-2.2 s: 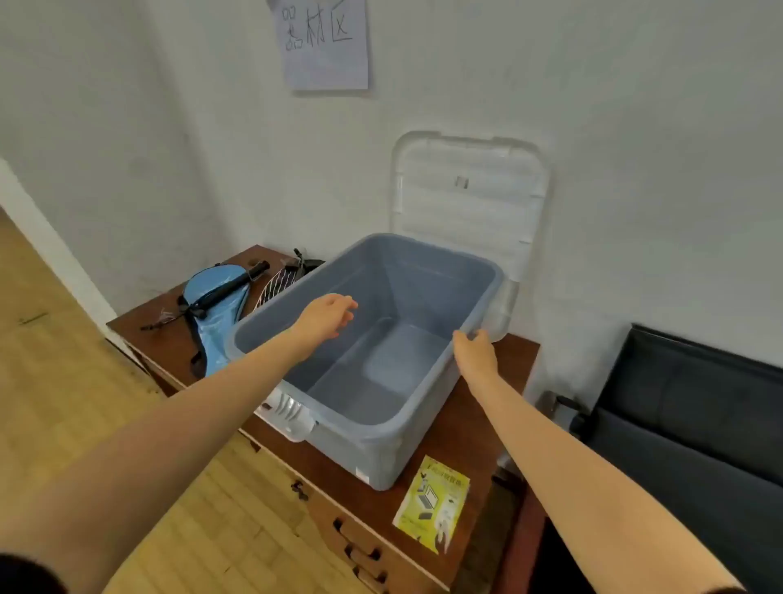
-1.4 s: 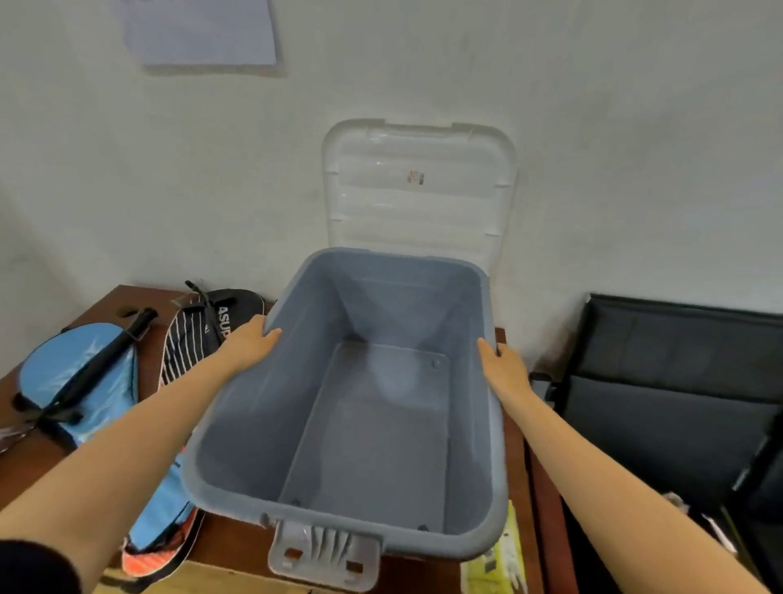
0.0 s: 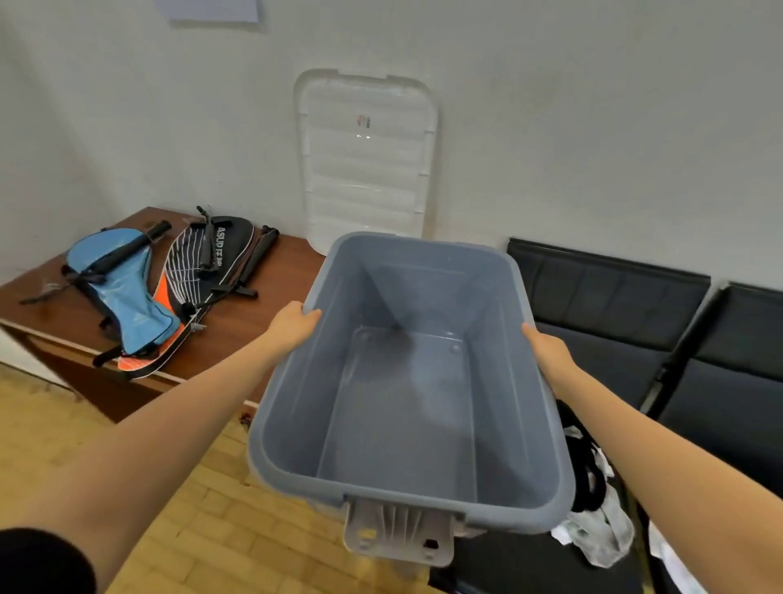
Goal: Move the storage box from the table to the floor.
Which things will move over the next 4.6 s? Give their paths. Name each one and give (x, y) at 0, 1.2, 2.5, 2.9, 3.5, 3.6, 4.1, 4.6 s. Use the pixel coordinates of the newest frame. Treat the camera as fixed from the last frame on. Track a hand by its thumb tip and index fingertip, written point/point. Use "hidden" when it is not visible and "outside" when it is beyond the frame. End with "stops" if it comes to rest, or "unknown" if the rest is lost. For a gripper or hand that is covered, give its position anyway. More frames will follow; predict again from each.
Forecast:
gray plastic storage box: (411, 386) outside outside outside outside outside outside outside
left hand: (316, 309)/(307, 318) outside outside outside outside outside outside outside
right hand: (520, 327)/(512, 342) (594, 538)/(577, 543) outside outside outside outside outside outside

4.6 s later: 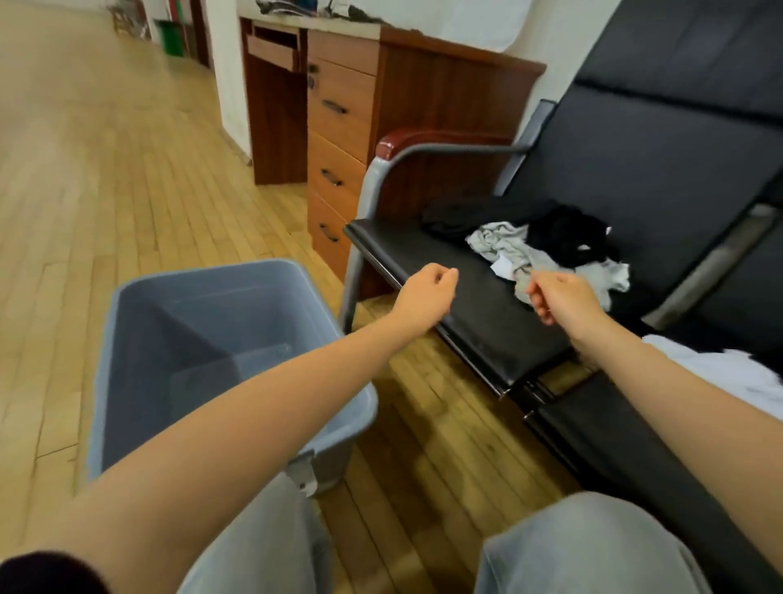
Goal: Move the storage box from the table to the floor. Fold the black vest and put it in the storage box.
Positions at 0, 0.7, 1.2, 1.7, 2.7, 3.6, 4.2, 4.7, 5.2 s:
left hand: (456, 269)/(457, 283) (684, 315)/(690, 328) outside outside outside outside outside outside outside
right hand: (537, 283)/(532, 295) (777, 298)/(752, 316) outside outside outside outside outside outside outside

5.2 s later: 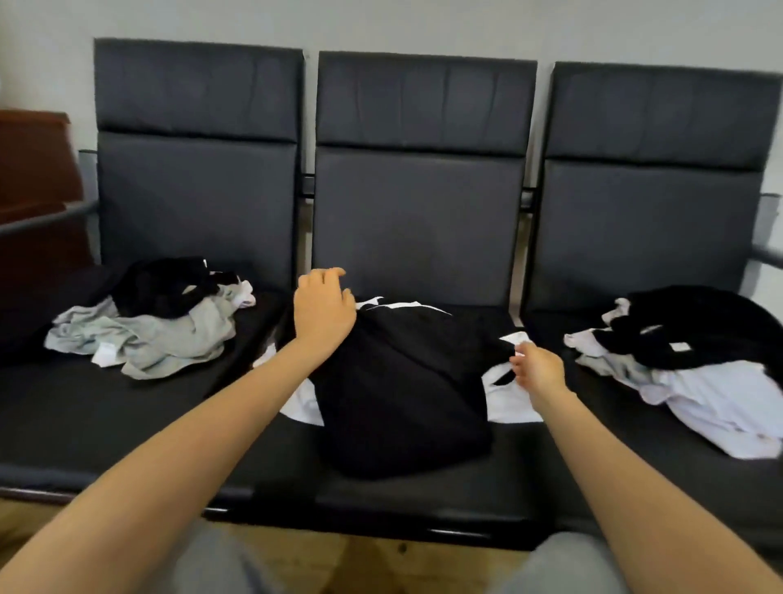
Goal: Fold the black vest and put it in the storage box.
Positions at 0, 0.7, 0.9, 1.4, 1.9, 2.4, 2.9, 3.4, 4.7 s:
black vest: (404, 389) (395, 380) (388, 389) (400, 405) (402, 360) (412, 371) (380, 392) (376, 391) (359, 65)
left hand: (343, 291)/(340, 275) (358, 284)/(369, 290) (330, 302)/(334, 311) (444, 356)/(406, 361) (356, 251)/(380, 251) (350, 284)/(360, 280) (364, 365)/(322, 370) (317, 323)/(322, 335) outside
right hand: (517, 350)/(509, 354) (470, 348)/(475, 361) (460, 358)/(470, 369) (487, 351)/(504, 351) (496, 317)/(491, 336) (531, 300)/(516, 293) (429, 407)/(446, 396) (434, 341)/(436, 355) outside

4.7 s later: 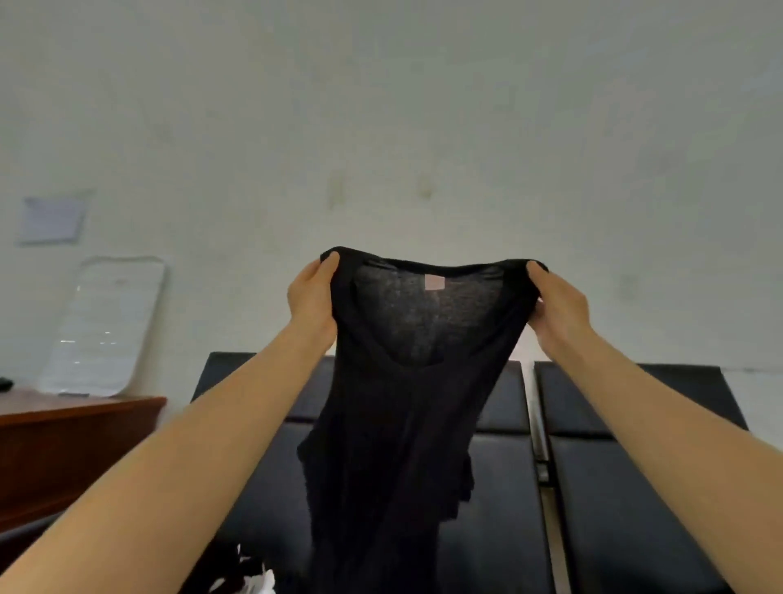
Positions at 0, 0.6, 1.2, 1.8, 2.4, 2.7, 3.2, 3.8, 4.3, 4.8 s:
black vest: (398, 423) (454, 454) outside outside outside outside outside outside outside outside
left hand: (342, 263)/(347, 263) (350, 281)/(352, 273) (370, 525)/(372, 521) outside outside outside outside outside outside outside
right hand: (522, 271)/(520, 276) (507, 300)/(502, 284) (483, 545)/(485, 541) outside outside outside outside outside outside outside

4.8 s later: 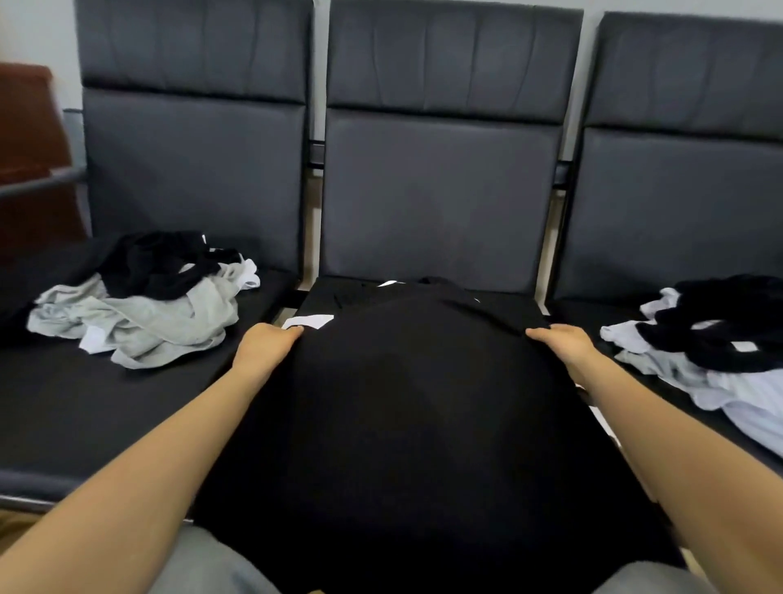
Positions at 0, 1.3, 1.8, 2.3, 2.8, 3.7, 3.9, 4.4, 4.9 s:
black vest: (426, 435) (402, 386) (428, 398) (431, 447) (420, 425) (431, 441) (431, 441) (424, 404) (424, 404)
left hand: (300, 326)/(295, 349) (335, 266)/(339, 273) (354, 220)/(360, 226) (358, 302)/(362, 314) (362, 283)/(351, 292) (404, 358)/(398, 349) (368, 511)/(388, 448) (347, 418)/(356, 406) (405, 470)/(404, 448)
right hand: (524, 333)/(530, 336) (447, 255)/(454, 259) (511, 234)/(502, 224) (488, 313)/(480, 318) (481, 300)/(487, 302) (467, 369)/(464, 374) (487, 536)/(475, 493) (487, 429)/(491, 418) (437, 477)/(453, 474)

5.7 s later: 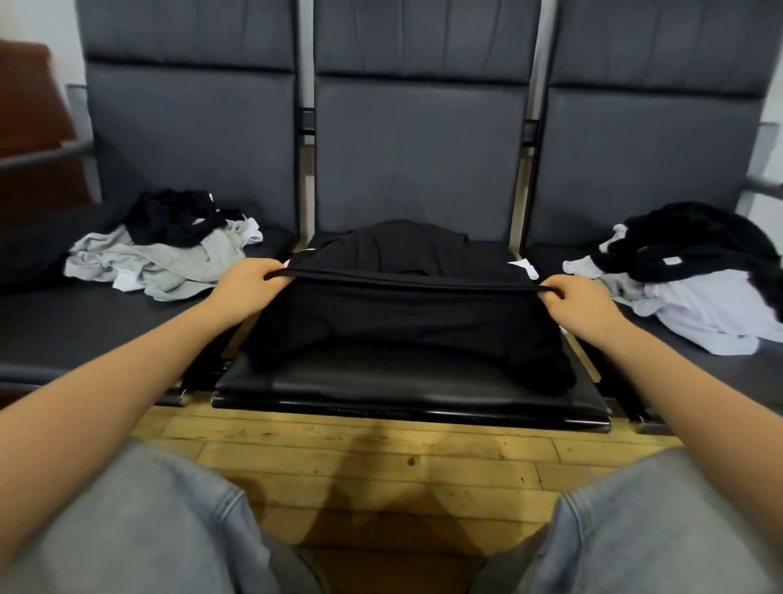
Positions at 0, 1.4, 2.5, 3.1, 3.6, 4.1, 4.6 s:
black vest: (410, 306) (428, 309) (409, 296) (407, 289) (413, 281) stops
left hand: (293, 273)/(288, 284) (275, 300)/(263, 323) (266, 232)/(276, 242) (296, 237)/(293, 243) (293, 271)/(281, 272) (306, 271)/(303, 275) (278, 264)/(275, 263)
right hand: (544, 292)/(535, 301) (602, 267)/(597, 281) (549, 250)/(548, 264) (515, 250)/(522, 254) (557, 265)/(551, 274) (507, 273)/(510, 274) (533, 280)/(525, 279)

